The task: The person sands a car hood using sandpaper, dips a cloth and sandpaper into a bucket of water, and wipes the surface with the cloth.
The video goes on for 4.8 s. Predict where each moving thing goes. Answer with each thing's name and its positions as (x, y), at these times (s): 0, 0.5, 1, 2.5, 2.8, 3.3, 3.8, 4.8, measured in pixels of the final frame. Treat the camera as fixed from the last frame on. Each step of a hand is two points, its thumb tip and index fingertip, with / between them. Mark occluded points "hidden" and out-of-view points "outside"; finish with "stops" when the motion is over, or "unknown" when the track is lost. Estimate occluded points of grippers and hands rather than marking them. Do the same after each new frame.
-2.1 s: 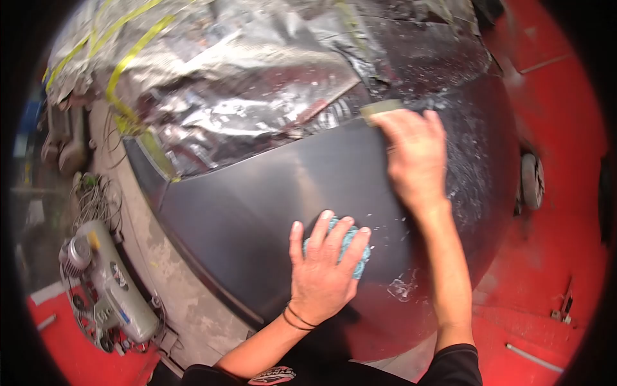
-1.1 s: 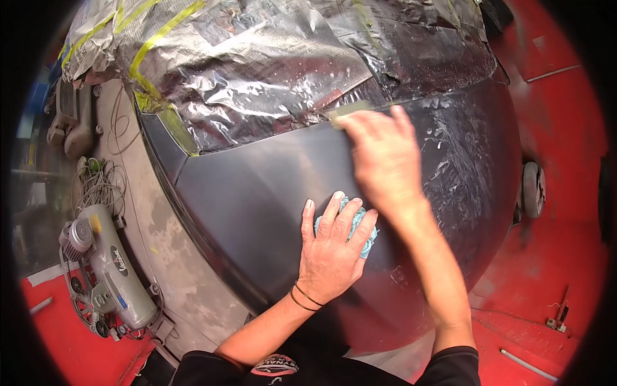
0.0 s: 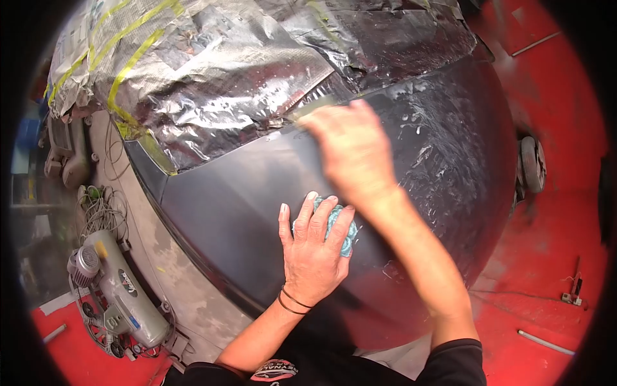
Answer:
blue cloth: (330, 226) (328, 225) (331, 225) (329, 225) (328, 226) (329, 225) (313, 214) (485, 157)
folded sandpaper piece: (310, 112) (375, 94) (385, 88) (353, 99) (298, 118) (394, 94) (468, 156) (482, 255)
left hand: (339, 244)/(346, 212) (342, 245)/(350, 211) (342, 242)/(351, 210) (342, 243)/(351, 210) (342, 245)/(348, 211) (341, 244)/(350, 211) (316, 219)/(315, 182) (483, 166)/(481, 142)
right hand: (326, 133)/(311, 121) (382, 106)/(374, 97) (390, 105)/(381, 93) (363, 117)/(350, 105) (314, 138)/(297, 125) (397, 108)/(382, 94) (474, 177)/(469, 159) (476, 266)/(484, 255)

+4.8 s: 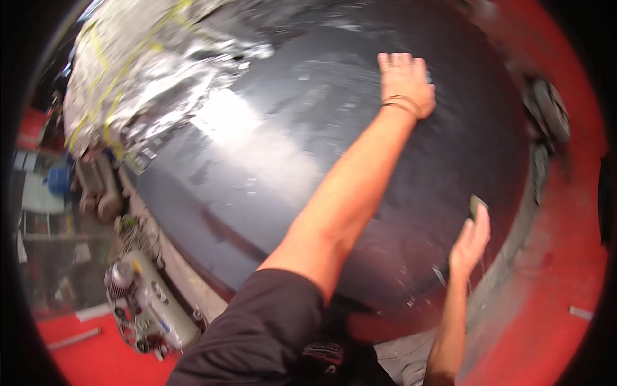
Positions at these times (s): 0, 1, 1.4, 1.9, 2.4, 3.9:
blue cloth: (428, 77) (459, 159) (458, 152) stops
folded sandpaper piece: (477, 206) (510, 156) (517, 147) (525, 128) (514, 93) (528, 158)
left hand: (429, 87)/(415, 62) (461, 162)/(462, 138) (462, 155)/(456, 132) stops
right hand: (471, 221)/(481, 205) (507, 172)/(511, 154) (513, 161)/(518, 146) (523, 136)/(524, 127) (514, 92)/(513, 90) (526, 163)/(527, 155)

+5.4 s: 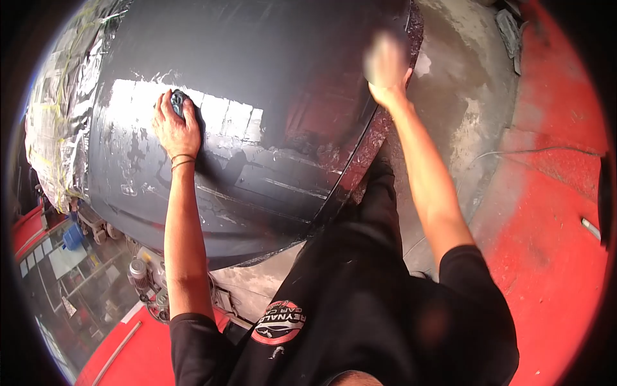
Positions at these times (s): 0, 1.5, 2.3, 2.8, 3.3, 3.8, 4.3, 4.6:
blue cloth: (177, 102) (152, 130) stops
folded sandpaper piece: hidden (206, 100) (159, 100) (183, 67) (214, 32) (217, 5) (197, 1) outside
left hand: (188, 101)/(168, 90) (159, 128)/(141, 125) (157, 131)/(139, 126) stops
right hand: (370, 56)/(384, 39) (217, 126)/(207, 99) (177, 109)/(161, 95) (193, 60)/(171, 48) (232, 52)/(220, 30) (228, 27)/(218, 12) (207, 17)/(198, 3) (211, 82)/(196, 66)

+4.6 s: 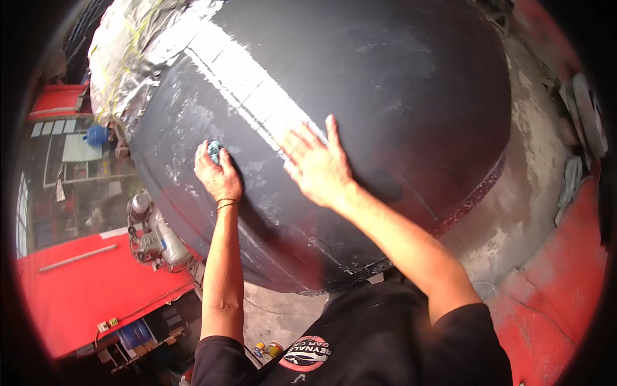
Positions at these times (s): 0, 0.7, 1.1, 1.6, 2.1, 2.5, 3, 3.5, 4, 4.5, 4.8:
blue cloth: (214, 151) (216, 152) (262, 155) (269, 161) (269, 161) (270, 160) (268, 161) (267, 160) (269, 156) (272, 160) (274, 157)
folded sandpaper piece: (349, 53) (426, 85) (439, 50) (459, 45) (450, 33) (418, 11) (355, 63) (383, 79) (410, 97) (435, 116) (464, 129)
left hand: (223, 151)/(205, 141) (226, 149)/(206, 142) (271, 150)/(245, 145) (278, 157)/(253, 154) (278, 156)/(252, 153) (280, 156)/(254, 152) (278, 156)/(252, 152) (279, 156)/(254, 152) (280, 154)/(260, 151) stops
right hand: (292, 156)/(286, 127) (415, 115)/(426, 90) (441, 78)/(441, 54) (466, 77)/(460, 53) (457, 62)/(448, 39) (417, 34)/(411, 16) (369, 74)/(360, 48) (361, 73)/(351, 49) (378, 104)/(374, 74) (434, 131)/(443, 105) (447, 149)/(465, 129)

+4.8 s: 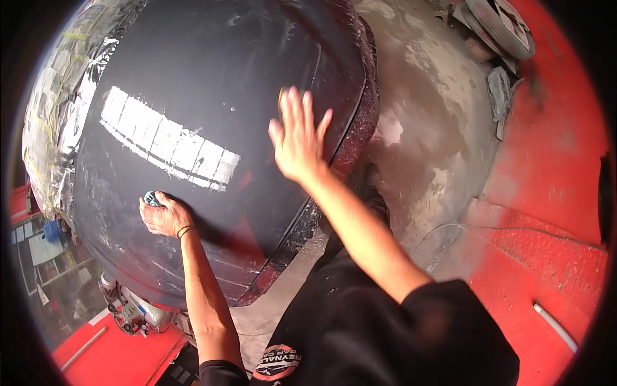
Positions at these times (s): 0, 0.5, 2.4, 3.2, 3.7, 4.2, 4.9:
blue cloth: (152, 199) (152, 198) (542, 76) hidden hidden outside outside
folded sandpaper piece: (284, 96) (306, 136) (537, 60) hidden hidden outside outside
right hand: (274, 124)/(288, 94) (295, 152)/(314, 125) (551, 76)/(540, 63) unknown

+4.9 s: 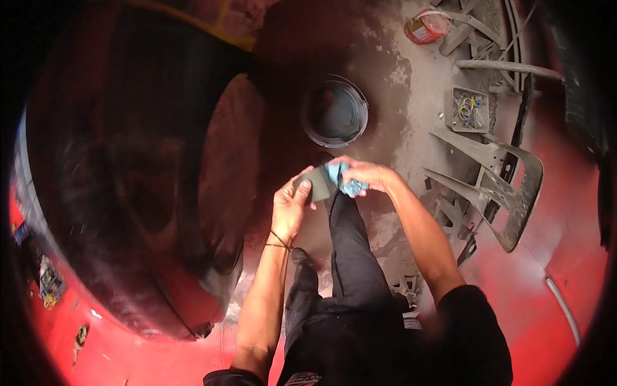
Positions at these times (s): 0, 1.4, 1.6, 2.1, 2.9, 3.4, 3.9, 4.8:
blue cloth: (345, 179) (56, 321) (60, 307) (60, 280) stops
folded sandpaper piece: (313, 184) (95, 350) (83, 312) (94, 315) (108, 319) (110, 317) (115, 325) hidden
left hand: (309, 180)/(314, 169) (99, 352)/(91, 344) (90, 315)/(81, 308) (102, 318)/(89, 309) (116, 324)/(104, 317) (115, 326)/(105, 317) (120, 329)/(110, 323) (95, 311)/(85, 303)
right hand: (344, 182)/(330, 163) (55, 330)/(35, 286) (63, 316)/(62, 303) (64, 280)/(55, 279) stops

